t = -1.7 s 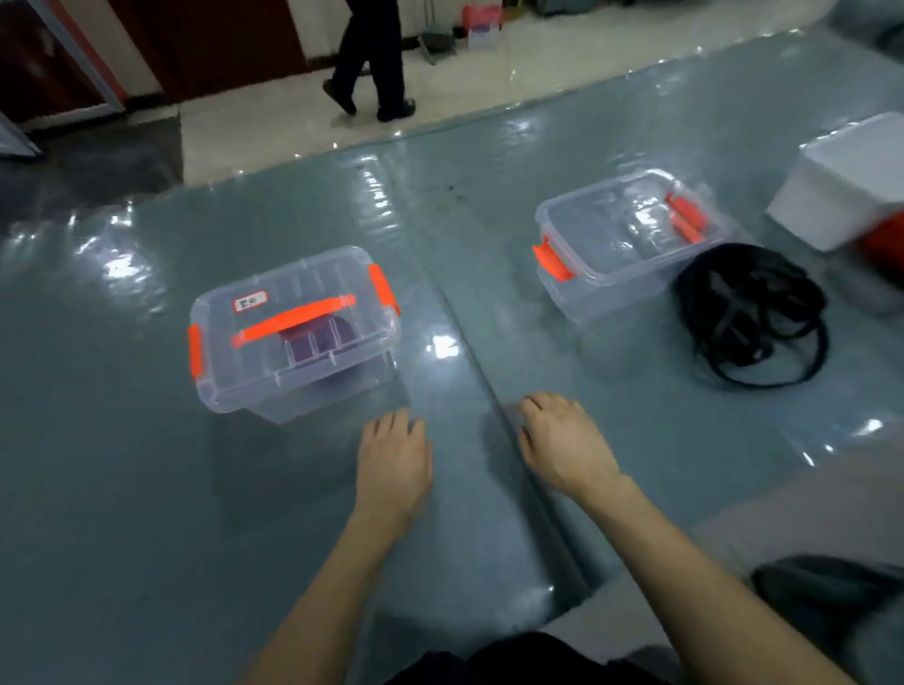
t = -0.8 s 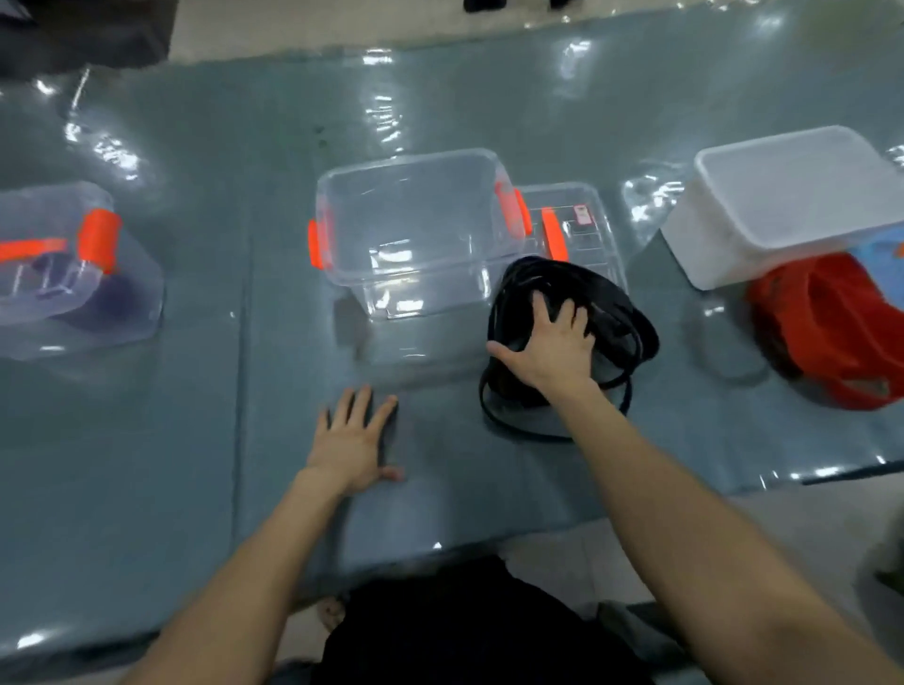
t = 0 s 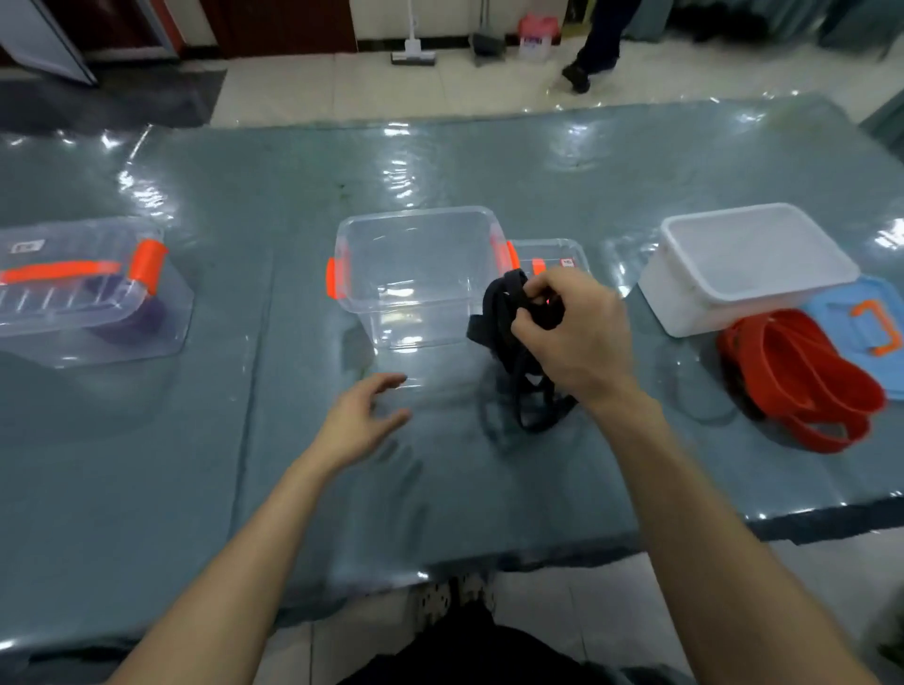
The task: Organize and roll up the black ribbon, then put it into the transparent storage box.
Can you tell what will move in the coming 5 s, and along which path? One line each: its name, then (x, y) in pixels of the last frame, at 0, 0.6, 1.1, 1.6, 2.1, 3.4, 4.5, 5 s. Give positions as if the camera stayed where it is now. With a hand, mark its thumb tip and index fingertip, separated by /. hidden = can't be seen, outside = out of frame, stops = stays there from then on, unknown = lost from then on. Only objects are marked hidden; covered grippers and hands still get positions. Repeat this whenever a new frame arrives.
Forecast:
narrow black ribbon: (520, 346) (354, 371) (309, 438) (324, 420) (367, 408) (370, 401) (326, 418) (315, 445)
wide black ribbon: (517, 332) (439, 404) (497, 367) (502, 380) (527, 369) (546, 376) stops
left hand: (412, 415)/(406, 382) (366, 313)/(371, 314) (265, 429)/(249, 397) (360, 495)/(348, 488) (325, 415)/(318, 407) (339, 404)/(335, 417) (241, 488)/(246, 480) (289, 482)/(283, 479)
right hand: (526, 316)/(531, 304) (405, 272)/(400, 232) (488, 414)/(473, 367) (486, 407)/(477, 342) (498, 400)/(489, 380) (485, 398)/(481, 392) (411, 462)/(406, 437) (415, 454)/(413, 433)

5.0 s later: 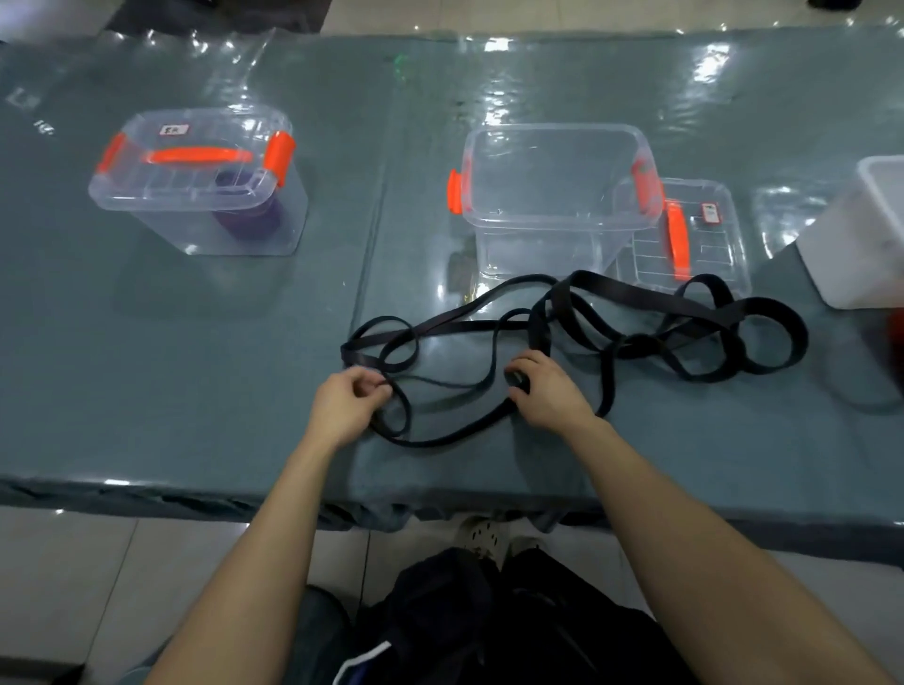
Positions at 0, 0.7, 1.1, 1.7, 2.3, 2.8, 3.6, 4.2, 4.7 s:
narrow black ribbon: (431, 353) (429, 353) (425, 335) (434, 293) outside outside (274, 23) (285, 86) (330, 191)
left hand: (388, 391)/(383, 388) (342, 353)/(342, 346) (364, 332)/(365, 326) (318, 14)/(330, 34) unknown
right hand: (513, 387)/(511, 367) (491, 397)/(472, 358) (473, 365)/(465, 349) (405, 127)/(416, 126) unknown

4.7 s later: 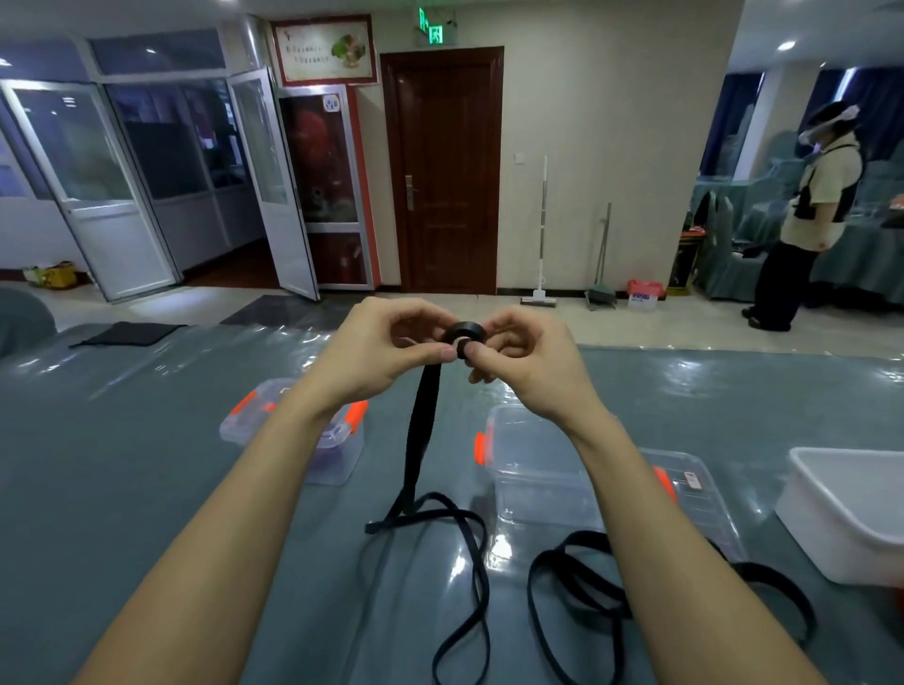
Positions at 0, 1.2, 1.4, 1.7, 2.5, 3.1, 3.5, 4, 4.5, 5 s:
narrow black ribbon: (415, 452) (433, 482) (416, 475) (424, 470) (463, 399) (441, 366) (452, 343) (507, 379) (564, 434) (595, 480)
left hand: (449, 353)/(451, 328) (449, 377)/(453, 369) (453, 388)/(457, 382) (460, 389)/(465, 381) (468, 327)/(469, 311) (470, 288)/(471, 273) (464, 290)/(465, 265) (515, 339)/(519, 325) (583, 391)/(578, 382) (591, 476)/(596, 460)
right hand: (467, 350)/(477, 340) (460, 403)/(466, 392) (469, 395)/(474, 368) (472, 397)/(477, 385) (497, 315)/(501, 306) (480, 281)/(484, 258) (495, 263)/(496, 253) (530, 345)/(531, 334) (593, 394)/(590, 394) (615, 467)/(614, 463)

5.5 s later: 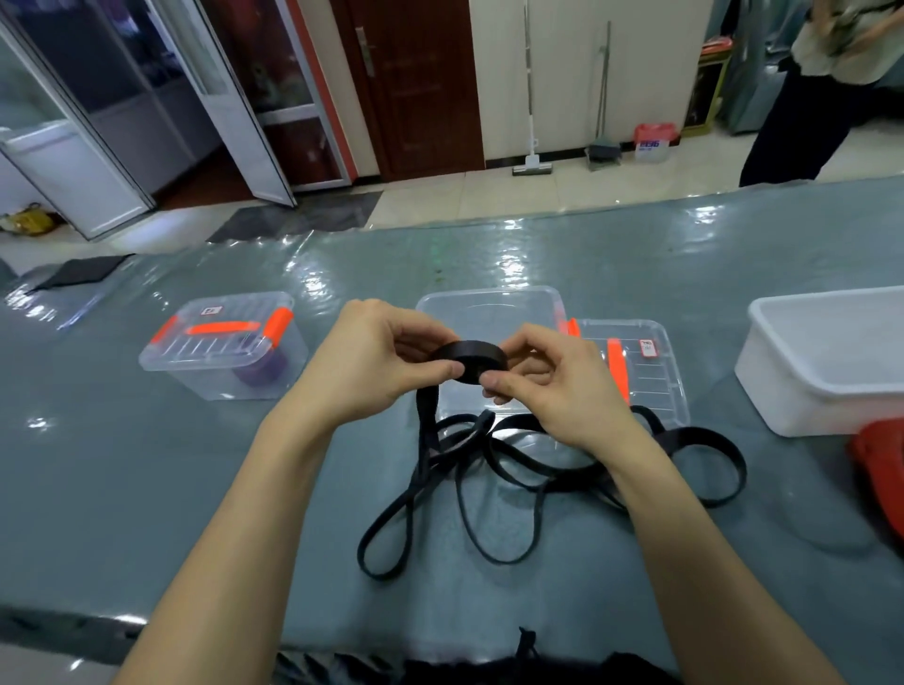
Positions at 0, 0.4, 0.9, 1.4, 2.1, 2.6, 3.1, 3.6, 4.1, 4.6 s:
narrow black ribbon: (463, 367) (478, 335) (467, 333) (473, 335) (492, 313) (496, 308) (499, 279) outside (296, 146) (322, 314)
left hand: (452, 370)/(459, 346) (465, 356)/(470, 326) (463, 342)/(463, 322) (466, 347)/(470, 324) (458, 334)/(459, 306) (450, 320)/(464, 301) (465, 297)/(466, 276) outside (262, 135)/(285, 140) (312, 308)/(312, 298)
right hand: (485, 379)/(495, 365) (491, 342)/(498, 325) (470, 347)/(475, 318) (484, 347)/(485, 334) (507, 318)/(503, 301) (512, 312)/(509, 292) (520, 281)/(516, 262) outside (309, 156)/(308, 161) (327, 311)/(322, 304)

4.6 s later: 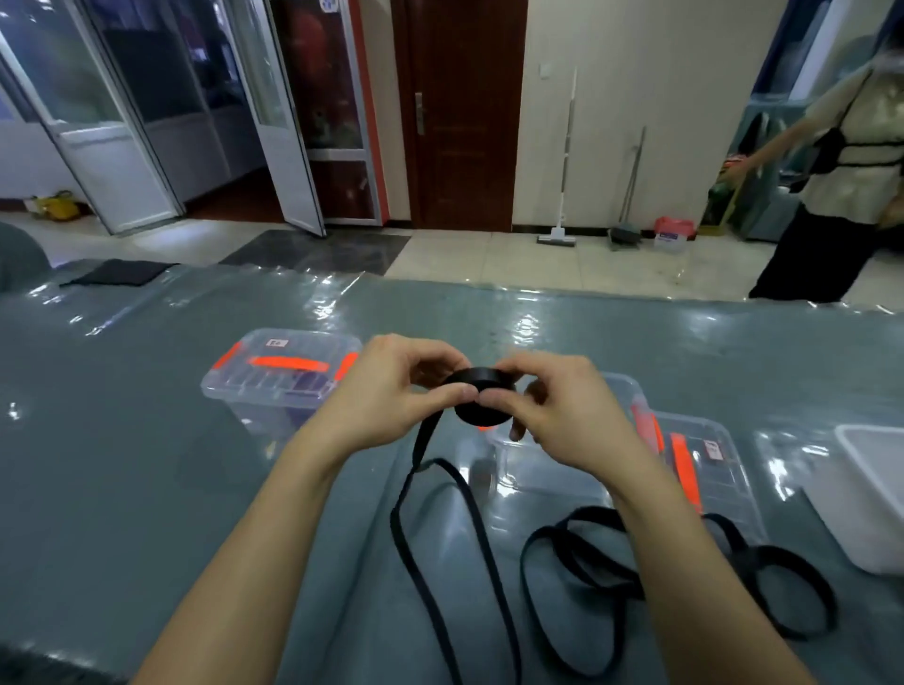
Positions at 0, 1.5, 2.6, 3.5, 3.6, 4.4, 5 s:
narrow black ribbon: (480, 395) (477, 433) (449, 404) (441, 362) (430, 386) (428, 403) (442, 369)
left hand: (470, 388)/(472, 378) (457, 443)/(464, 425) (445, 402)/(450, 386) (420, 360)/(418, 336) (422, 384)/(422, 363) (424, 403)/(424, 383) (414, 368)/(414, 341)
right hand: (484, 393)/(485, 386) (477, 449)/(481, 422) (454, 411)/(463, 402) (441, 387)/(448, 357) (442, 389)/(451, 357) (437, 405)/(451, 403) (454, 394)/(462, 376)

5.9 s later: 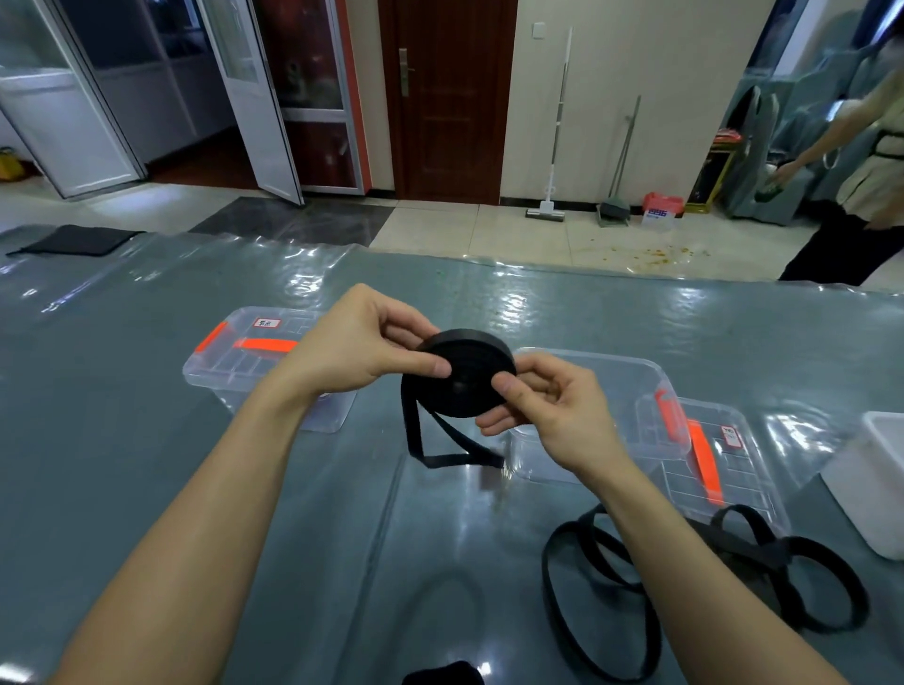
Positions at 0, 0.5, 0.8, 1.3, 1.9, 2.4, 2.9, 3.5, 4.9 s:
narrow black ribbon: (462, 373) (456, 377) (464, 364) (447, 407) (462, 391) (455, 392) (490, 388) (511, 406) (468, 426)
left hand: (447, 373)/(445, 344) (438, 392)/(443, 366) (441, 369)/(440, 346) (442, 404)/(436, 388) (443, 390)/(439, 378) (447, 389)/(438, 383) (402, 407)/(406, 388) (376, 463)/(390, 425) (444, 430)/(450, 411)
right hand: (494, 380)/(493, 374) (482, 376)/(486, 374) (497, 371)/(493, 372) (454, 426)/(468, 415) (468, 436)/(485, 349) (469, 423)/(479, 343) (491, 417)/(522, 344) (507, 442)/(541, 367) (457, 481)/(503, 374)

